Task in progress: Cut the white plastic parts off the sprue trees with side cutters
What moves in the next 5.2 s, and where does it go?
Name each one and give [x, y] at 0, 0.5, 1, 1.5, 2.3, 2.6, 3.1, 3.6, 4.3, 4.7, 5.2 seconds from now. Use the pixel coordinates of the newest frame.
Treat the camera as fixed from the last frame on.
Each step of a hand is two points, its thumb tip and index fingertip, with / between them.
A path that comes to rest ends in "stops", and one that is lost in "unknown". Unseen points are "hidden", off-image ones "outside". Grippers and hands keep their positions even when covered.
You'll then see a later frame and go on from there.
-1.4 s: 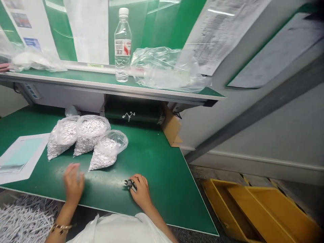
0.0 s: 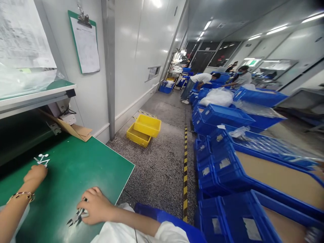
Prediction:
black side cutters: [77, 217] [77, 216] [90, 201] [89, 212] [89, 198] [83, 200] [82, 204] [83, 204] [83, 204] [85, 207] [84, 207]
white plastic sprue tree: [42, 160] [43, 158] [55, 195] [58, 218] [65, 207] [66, 198] [68, 197] [70, 198] [69, 204] [68, 210] [79, 192]
left hand: [42, 163]/[39, 165] [50, 163]/[50, 161] [63, 211]/[66, 195] [66, 227]/[60, 221] [62, 223]/[61, 219] [63, 213]/[63, 210] [66, 212]/[67, 209] [66, 213]/[67, 209] [71, 213]/[70, 209] [70, 218]/[70, 213] [70, 219]/[70, 213]
right hand: [80, 220]/[78, 208] [80, 220]/[77, 207] [91, 206]/[82, 201] [87, 216]/[85, 221] [89, 207]/[87, 199] [86, 200]/[85, 196] [84, 204]/[84, 200] [84, 204]/[83, 200] [87, 204]/[87, 202] [88, 208]/[88, 205] [89, 207]/[89, 204]

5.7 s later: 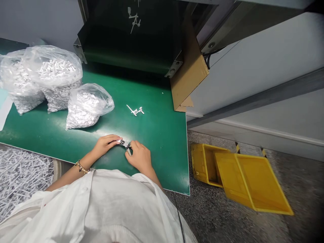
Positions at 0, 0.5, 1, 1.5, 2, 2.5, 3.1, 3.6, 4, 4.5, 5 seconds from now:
black side cutters: [127, 146] [127, 147] [126, 147] [129, 145] [126, 147] [126, 149] [127, 150] [127, 150] [127, 148] [130, 144] [136, 139]
white plastic sprue tree: [135, 111] [135, 111] [135, 111] [135, 111] [135, 111] [135, 111] [137, 111] [139, 105] [129, 123] [124, 130] [115, 132]
small white plastic part: [119, 142] [119, 143] [119, 143] [119, 141] [118, 142] outside hidden hidden hidden hidden hidden
left hand: [119, 142]/[122, 140] [119, 144]/[122, 141] [118, 145]/[123, 141] [118, 143]/[121, 140] [120, 144]/[122, 141] [1, 67]/outside [134, 114]/[135, 107] [141, 113]/[139, 114] [127, 129]/[128, 126] [121, 132]/[122, 130] [118, 133]/[117, 132]
right hand: [129, 151]/[130, 148] [128, 151]/[130, 148] [128, 152]/[129, 148] [131, 150]/[131, 149] [130, 152]/[131, 150] [130, 152]/[131, 151] [129, 154]/[130, 150] [129, 154]/[130, 151] [129, 152]/[130, 150] [131, 149]/[132, 146] [133, 143]/[136, 137]

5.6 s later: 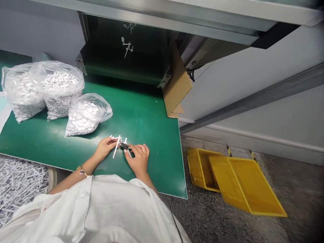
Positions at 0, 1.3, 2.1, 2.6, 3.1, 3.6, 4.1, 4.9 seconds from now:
black side cutters: [127, 148] [128, 149] [126, 149] [118, 156] [122, 154] [131, 150] stops
white plastic sprue tree: [118, 142] [127, 140] [138, 132] [138, 132] [135, 129] [124, 146] [128, 149] [128, 150]
left hand: [119, 143]/[119, 141] [120, 143]/[118, 143] [94, 106]/[93, 104] [135, 121]/[141, 120] [130, 129]/[129, 128] [122, 142]/[123, 139] [122, 143]/[124, 139] [123, 144]/[124, 141]
right hand: [126, 149]/[127, 146] [127, 150]/[128, 151] [126, 151]/[128, 151] [119, 158]/[122, 155] [122, 156]/[125, 152] [128, 150]/[129, 150] stops

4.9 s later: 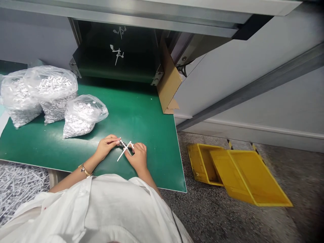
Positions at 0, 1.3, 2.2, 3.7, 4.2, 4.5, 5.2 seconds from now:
white plastic sprue tree: [125, 148] [124, 156] [85, 147] hidden hidden hidden hidden
white plastic sprue tree: [117, 54] [117, 54] [117, 54] [117, 54] [117, 54] [116, 62] [123, 130]
left hand: [119, 142]/[121, 139] [57, 92]/[51, 84] [77, 148]/[76, 141] outside [99, 95]/[103, 90] [109, 67]/[113, 60] [118, 134]/[117, 134]

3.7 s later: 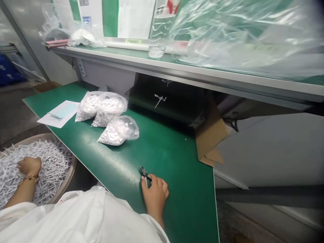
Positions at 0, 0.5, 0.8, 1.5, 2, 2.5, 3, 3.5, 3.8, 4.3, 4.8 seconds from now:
white plastic sprue tree: [160, 100] [160, 100] [162, 99] [148, 156] [148, 163] [149, 164] [148, 164] stops
left hand: [40, 152]/[34, 150] [140, 119]/[145, 116] [155, 101]/[160, 97] [143, 158]/[142, 158] [142, 161]/[141, 163] [142, 162]/[141, 163] [141, 162]/[141, 163] [141, 162]/[141, 163] [141, 162]/[141, 164] [140, 162]/[141, 164] [142, 163]/[141, 168]

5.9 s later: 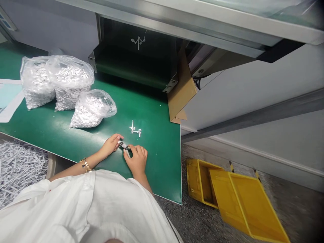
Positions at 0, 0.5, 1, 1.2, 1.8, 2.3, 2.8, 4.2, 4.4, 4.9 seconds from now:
black side cutters: [126, 148] [128, 148] [128, 147] [132, 151] [132, 153] [129, 148] [128, 147] [128, 149] [128, 149] [127, 145]
white plastic sprue tree: [135, 130] [135, 130] [135, 130] [135, 130] [132, 128] [121, 132] [122, 135] [121, 145] stops
left hand: [122, 136]/[124, 139] [49, 76]/[51, 72] [85, 83]/[85, 75] [131, 127]/[133, 124] [130, 136]/[134, 135] [120, 136]/[119, 133] [122, 139]/[122, 137] [121, 141]/[121, 140] [120, 140]/[120, 140] [111, 130]/[111, 129]
right hand: [126, 150]/[128, 147] [128, 149]/[129, 147] [129, 148]/[129, 148] [132, 151]/[132, 151] [132, 153]/[133, 153] [130, 150]/[131, 149] [129, 149]/[130, 147] [126, 150]/[127, 150] [127, 149]/[128, 150] [128, 148]/[130, 144]

